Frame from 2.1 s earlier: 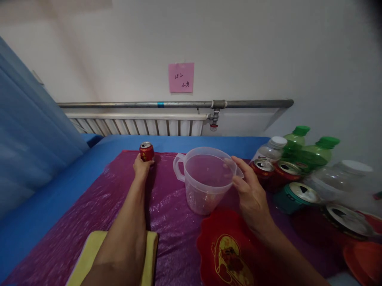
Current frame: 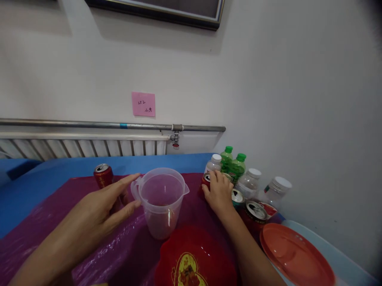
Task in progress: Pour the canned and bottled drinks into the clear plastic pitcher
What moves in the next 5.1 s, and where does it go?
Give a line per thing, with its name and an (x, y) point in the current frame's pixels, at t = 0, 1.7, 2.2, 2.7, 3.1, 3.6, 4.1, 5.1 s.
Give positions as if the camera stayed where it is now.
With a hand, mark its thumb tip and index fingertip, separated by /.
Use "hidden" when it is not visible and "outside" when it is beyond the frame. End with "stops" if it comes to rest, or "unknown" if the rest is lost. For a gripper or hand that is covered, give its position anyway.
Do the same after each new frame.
red herbal tea can: (208, 182) (210, 210) (144, 194) (132, 179) (140, 181) (141, 176) (134, 171) (132, 169)
left hand: (136, 202)/(142, 174) (169, 247)/(170, 188) (136, 228)/(135, 173) (124, 186)/(122, 161) (135, 186)/(126, 157) (145, 181)/(125, 151) (139, 176)/(117, 147) (135, 174)/(114, 147)
right hand: (205, 184)/(208, 173) (204, 217)/(225, 180) unknown

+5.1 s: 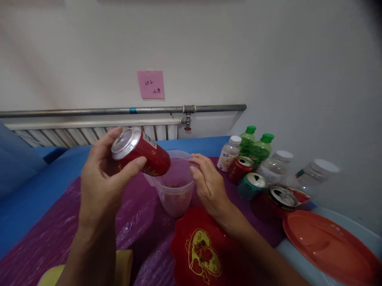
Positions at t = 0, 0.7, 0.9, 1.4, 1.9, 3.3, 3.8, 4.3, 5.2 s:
red herbal tea can: (142, 153) (143, 156) (140, 163) (143, 169) (126, 140) (114, 176) stops
red herbal tea can: (241, 168) (241, 168) (241, 168) (241, 168) (241, 168) (241, 168) (244, 165) (237, 167) (186, 240)
left hand: (146, 157)/(121, 128) (141, 162)/(117, 126) (132, 174)/(122, 140) (141, 193)/(137, 165) (136, 150)/(130, 143) unknown
right hand: (193, 168)/(187, 161) (193, 167)/(187, 161) (193, 167)/(187, 161) (193, 167)/(187, 161) (192, 167)/(185, 162) (206, 161)/(200, 151) (232, 167)/(237, 157) (234, 167)/(235, 162) (202, 248)/(208, 248)

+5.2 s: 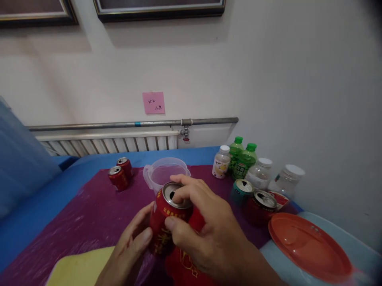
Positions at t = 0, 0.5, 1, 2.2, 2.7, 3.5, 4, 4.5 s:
red herbal tea can: (169, 218) (138, 167) (146, 164) (150, 165) (150, 165) (144, 166) (140, 175) (99, 190)
left hand: (146, 224)/(156, 207) (121, 168)/(127, 160) (136, 159)/(135, 153) (152, 170)/(135, 152) (152, 170)/(135, 151) (144, 169)/(124, 146) (141, 188)/(128, 161) (113, 197)/(105, 189)
right hand: (175, 215)/(176, 210) (181, 177)/(183, 161) (184, 170)/(183, 165) (177, 181)/(171, 177) stops

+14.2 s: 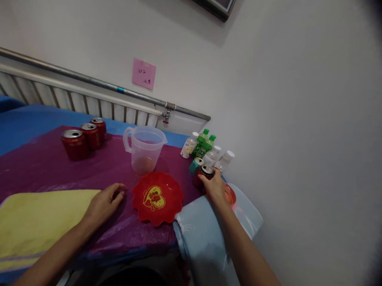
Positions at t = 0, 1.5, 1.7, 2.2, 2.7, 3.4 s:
red cola can with black rim: (203, 177) (168, 125) (168, 125) (167, 124) (166, 124) (174, 131)
left hand: (124, 192)/(126, 189) (123, 201)/(132, 198) (123, 201)/(131, 198) (123, 200)/(130, 199) (122, 201)/(129, 199) (122, 197)/(128, 195)
right hand: (202, 174)/(212, 168) (160, 130)/(153, 124) (159, 130)/(152, 125) (158, 129)/(151, 126) (158, 129)/(151, 127) (167, 135)/(170, 117)

